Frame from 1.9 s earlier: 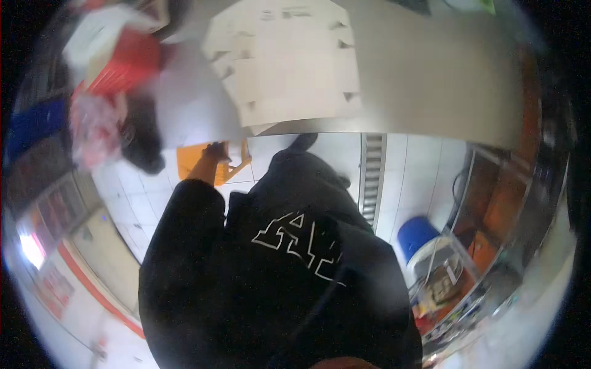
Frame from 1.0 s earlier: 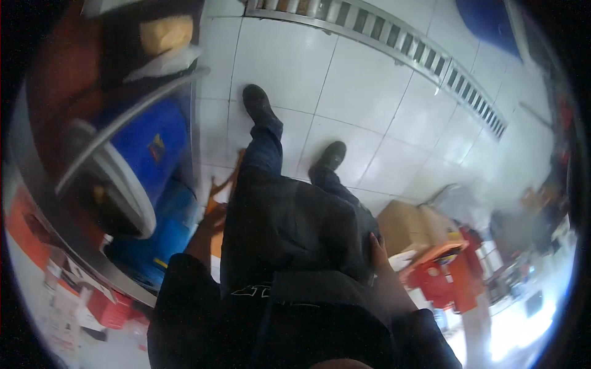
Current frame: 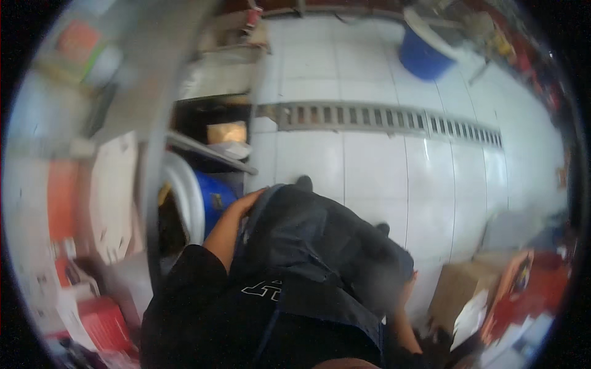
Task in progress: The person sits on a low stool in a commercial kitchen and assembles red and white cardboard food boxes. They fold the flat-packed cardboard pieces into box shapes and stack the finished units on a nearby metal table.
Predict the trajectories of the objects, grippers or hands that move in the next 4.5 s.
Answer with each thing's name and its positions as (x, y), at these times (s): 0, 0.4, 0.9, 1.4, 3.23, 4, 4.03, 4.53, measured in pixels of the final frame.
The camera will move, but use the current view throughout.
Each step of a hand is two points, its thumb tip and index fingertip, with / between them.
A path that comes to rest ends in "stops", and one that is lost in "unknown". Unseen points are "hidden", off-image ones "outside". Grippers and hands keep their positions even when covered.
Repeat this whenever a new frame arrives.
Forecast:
left hand: (268, 186)/(273, 196) (269, 174)/(258, 159) (146, 112)/(138, 102) (139, 122)/(135, 108) (155, 113)/(143, 83) (299, 209)/(290, 205) (301, 208)/(292, 203) (289, 262)/(305, 249)
right hand: (412, 272)/(405, 265) (412, 256)/(410, 249) (406, 258)/(410, 255) (401, 258)/(401, 251) (377, 268)/(391, 262) (398, 286)/(408, 282) (396, 286)/(408, 282) (372, 294)/(382, 276)

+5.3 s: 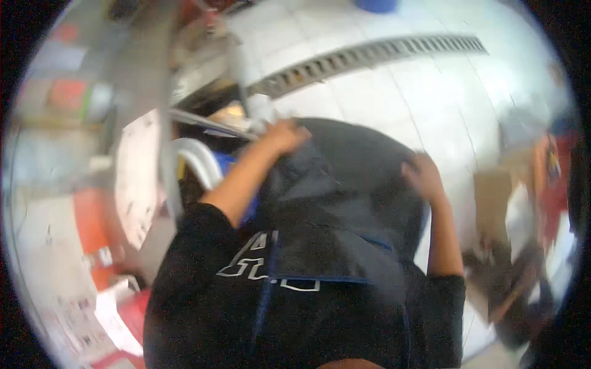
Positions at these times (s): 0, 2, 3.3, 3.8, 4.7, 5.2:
red and white cardboard food box: (137, 173) hidden (386, 132) (387, 131) (364, 96) (369, 103)
right hand: (403, 168)/(409, 152) (401, 155)/(402, 151) (385, 154)/(388, 142) (388, 152)/(395, 138) (367, 151)/(373, 120) (383, 136)/(391, 108)

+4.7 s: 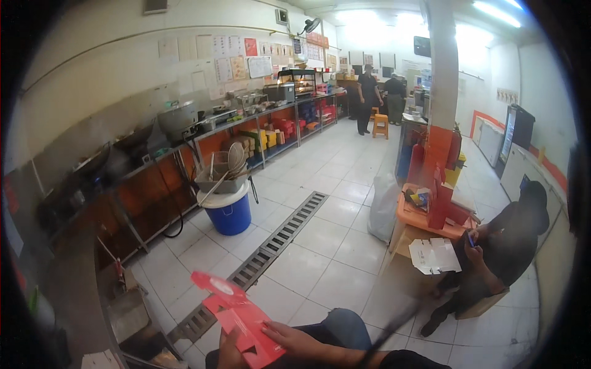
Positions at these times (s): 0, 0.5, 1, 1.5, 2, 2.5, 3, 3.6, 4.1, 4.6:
red and white cardboard food box: (240, 318) (245, 321) (244, 325) (229, 330) (230, 327) (241, 335) (258, 316) (276, 303) (253, 297) (253, 292)
left hand: (233, 327)/(233, 311) (234, 321)/(231, 309) (248, 332)/(246, 320) (258, 341)/(252, 325) (257, 339)/(251, 323) (263, 341)/(255, 326) (262, 345)/(263, 331) (270, 339)/(246, 319) (250, 329)/(242, 315) (253, 331)/(252, 320)
right hand: (276, 344)/(263, 325) (273, 330)/(268, 312) (277, 346)/(266, 341) (280, 359)/(265, 341) (279, 356)/(264, 340) (273, 347)/(264, 329) (271, 330)/(262, 310) (290, 307)/(286, 299) (275, 304)/(270, 288) (268, 307)/(267, 299)

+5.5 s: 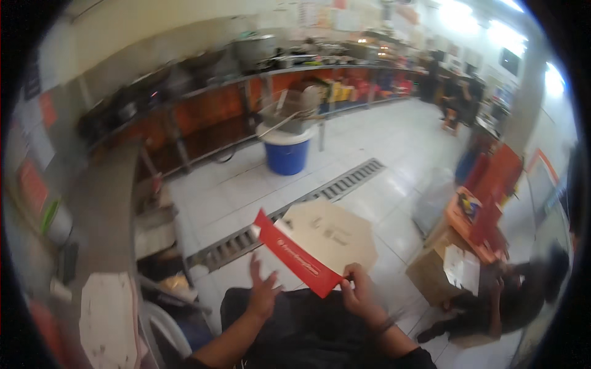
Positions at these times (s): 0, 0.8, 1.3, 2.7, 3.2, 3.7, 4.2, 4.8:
red and white cardboard food box: (314, 245) (317, 291) (284, 266) (285, 275) (287, 271) (283, 266) (289, 270) (293, 270)
left hand: (278, 279)/(258, 255) (313, 333)/(310, 277) (299, 301)/(276, 259) (298, 301)/(290, 269) (294, 301)/(292, 280) (294, 296)/(287, 280) (297, 301)/(294, 284) (297, 303)/(299, 283)
right hand: (338, 280)/(342, 274) (316, 263)/(316, 251) (310, 290)/(306, 270) (306, 290)/(303, 280) (305, 295)/(296, 290) (305, 294)/(309, 287) (311, 288)/(294, 285) (306, 294)/(298, 280)

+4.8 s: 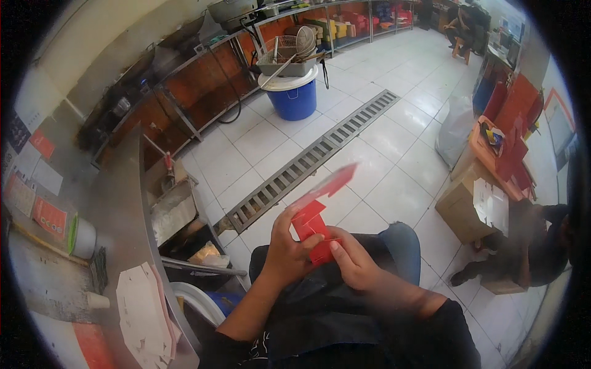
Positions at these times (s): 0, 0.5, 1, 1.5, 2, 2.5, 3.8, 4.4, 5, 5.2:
red and white cardboard food box: (314, 220) (315, 229) (318, 228) (320, 221) (324, 220) (318, 226) (328, 237) (334, 206) (331, 192) (323, 188)
left hand: (324, 255)/(321, 234) (326, 259)/(320, 235) (324, 260)/(319, 230) (320, 257)/(320, 235) (328, 255)/(326, 233) (331, 251)/(323, 227) (320, 267)/(329, 256) (324, 245)/(331, 238) (341, 240)/(346, 231) (338, 236)/(338, 231)
right hand: (330, 245)/(321, 230) (331, 244)/(322, 240) (338, 239)/(330, 237) (338, 241)/(323, 239) (332, 247)/(332, 244) (336, 247)/(327, 242) (342, 232)/(346, 228) (337, 229)/(334, 226) (350, 218)/(341, 214) (339, 207)/(332, 206)

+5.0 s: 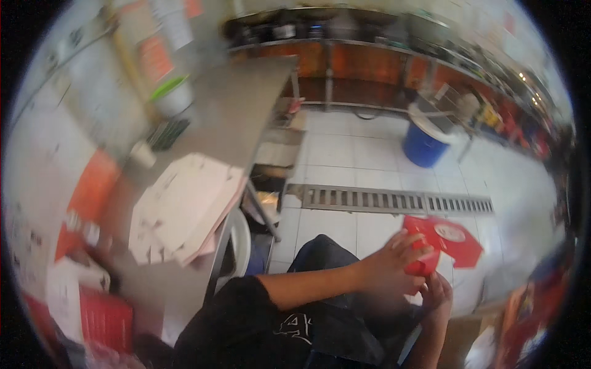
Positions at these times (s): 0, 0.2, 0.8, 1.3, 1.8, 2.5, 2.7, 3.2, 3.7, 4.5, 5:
red and white cardboard food box: (434, 245) (434, 238) (416, 232) (413, 241) (424, 239) (400, 229) (384, 229) (379, 241) (385, 241) (478, 260) (467, 308)
stack of folded red and white boxes: (92, 309) (92, 309) (92, 309) (92, 309) (92, 309) (92, 309) (92, 309) (92, 309) (91, 311) (400, 212) (399, 320)
left hand: (410, 284)/(422, 281) (411, 280)/(417, 276) (391, 268)/(398, 264) (390, 271)/(403, 259) (393, 273)/(412, 263) (384, 240)/(371, 197) (368, 230)/(359, 210) (229, 191)/(201, 161) (94, 289)/(83, 284) (384, 248)/(381, 230) (424, 363)/(439, 355)
right hand: (431, 274)/(423, 266) (432, 260)/(424, 256) (424, 253)/(423, 248) (410, 258)/(407, 258) (405, 264)/(422, 245) (399, 278)/(422, 249) (393, 278)/(415, 252) (383, 273)/(394, 257) (383, 269)/(396, 253) (453, 296)/(477, 292) (435, 356)/(465, 357)

